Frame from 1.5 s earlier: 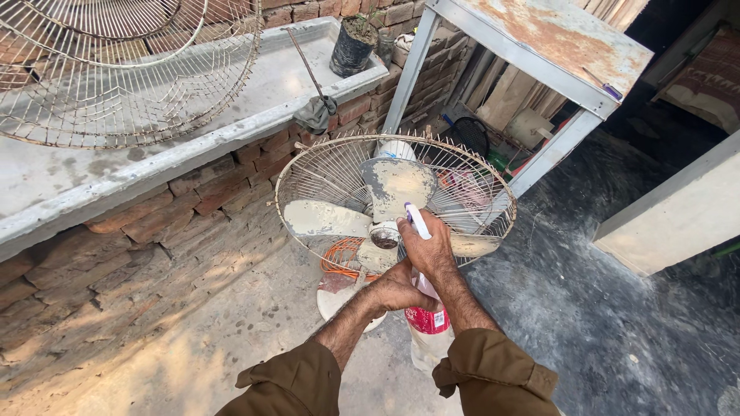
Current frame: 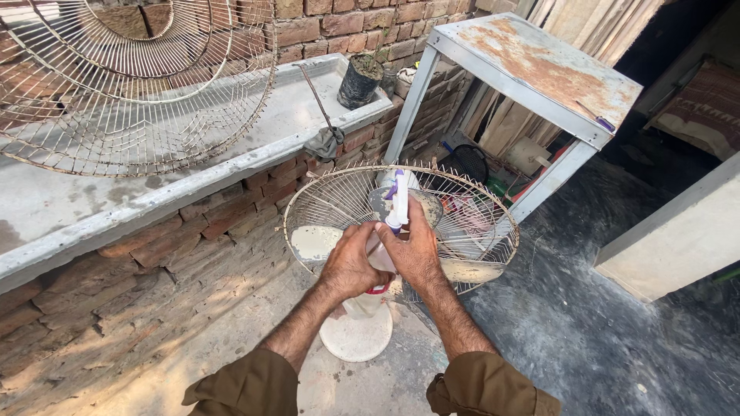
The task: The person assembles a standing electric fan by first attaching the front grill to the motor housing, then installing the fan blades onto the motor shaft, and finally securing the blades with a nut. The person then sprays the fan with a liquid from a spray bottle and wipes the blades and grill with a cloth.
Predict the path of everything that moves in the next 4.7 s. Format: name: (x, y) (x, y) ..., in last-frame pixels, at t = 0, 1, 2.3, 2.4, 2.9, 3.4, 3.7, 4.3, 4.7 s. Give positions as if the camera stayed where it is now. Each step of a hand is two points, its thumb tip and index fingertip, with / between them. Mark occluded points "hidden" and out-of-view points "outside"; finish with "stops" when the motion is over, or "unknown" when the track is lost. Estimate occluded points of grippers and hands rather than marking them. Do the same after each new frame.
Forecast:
clear spray bottle with red label: (379, 260) (331, 219) (331, 228) (335, 230) (329, 222) (332, 215) (327, 209) stops
left hand: (391, 284)/(375, 224) (340, 230)/(332, 185) (332, 225)/(326, 200) (335, 221)/(328, 199) (337, 207)/(331, 186) (335, 184)/(321, 149) (312, 158)/(310, 143) (334, 152)/(328, 148) (340, 157)/(330, 146)
right hand: (382, 229)/(402, 195) (366, 228)/(361, 228) (385, 212)/(383, 199) (384, 211)/(383, 197) (381, 205)/(382, 184) (376, 186)/(375, 163) (350, 165)/(355, 143) (336, 142)/(346, 135) (335, 139)/(345, 136)

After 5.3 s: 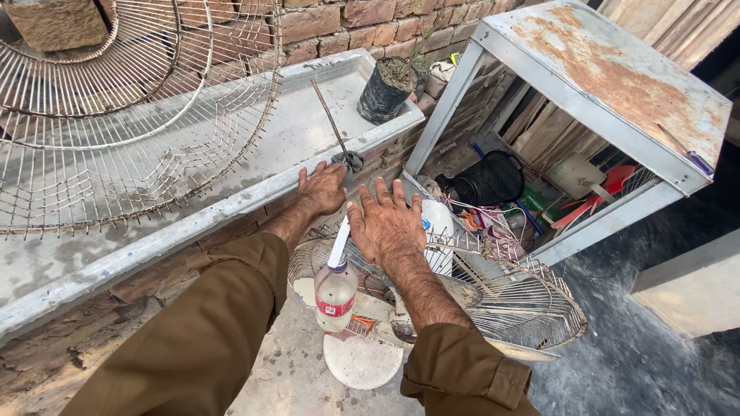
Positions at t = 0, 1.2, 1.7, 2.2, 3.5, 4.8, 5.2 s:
grey cloth: (347, 166) (435, 166) (450, 286) (445, 325) (475, 299) (474, 305) (471, 304)
left hand: (343, 192)/(341, 170) (430, 157)/(437, 101) (418, 254)/(429, 252) (431, 327)/(434, 298) (424, 323)/(435, 268) (432, 326)/(448, 271) (433, 327)/(449, 271)
right hand: (353, 207)/(367, 187) (492, 186)/(464, 154) (494, 272)/(490, 254) (446, 342)/(465, 309) (477, 300)/(494, 282) (485, 301)/(493, 284) (483, 297)/(492, 288)

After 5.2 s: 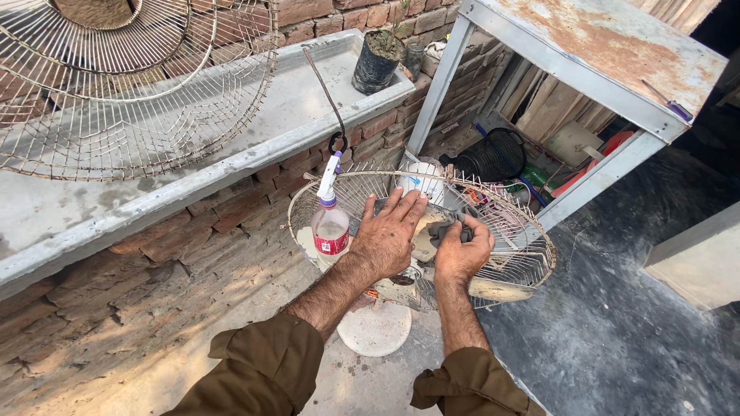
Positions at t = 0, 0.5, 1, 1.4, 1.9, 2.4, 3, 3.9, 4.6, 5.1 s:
grey cloth: (446, 233) (450, 237) (465, 220) (452, 220) (460, 227) (456, 225) (457, 228) (453, 231) (447, 247) (439, 253)
right hand: (457, 227)/(465, 219) (470, 228)/(468, 227) (466, 224)/(485, 205) (453, 221)/(463, 206) (457, 234)/(471, 225) (456, 233)/(466, 219) (455, 232)/(465, 221) (457, 233)/(468, 220) (453, 246)/(461, 238) (443, 252)/(450, 246)

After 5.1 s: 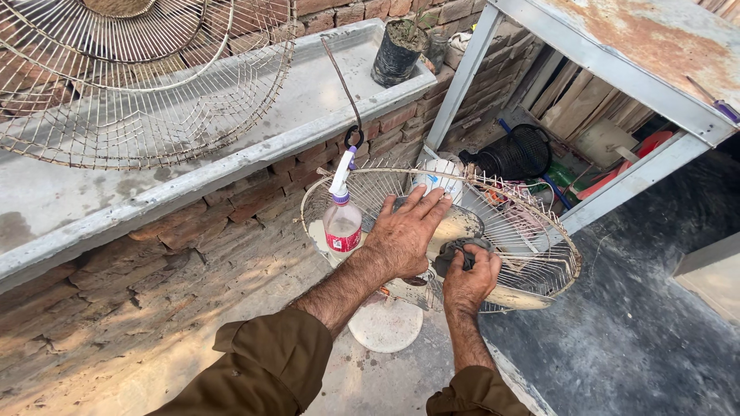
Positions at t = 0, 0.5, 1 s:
grey cloth: (456, 255) (468, 241) (450, 235)
left hand: (418, 262)/(445, 200) (406, 248)/(415, 189) (403, 253)/(417, 190)
right hand: (459, 254)/(468, 248) (466, 244)/(477, 233) (441, 260)/(449, 238)

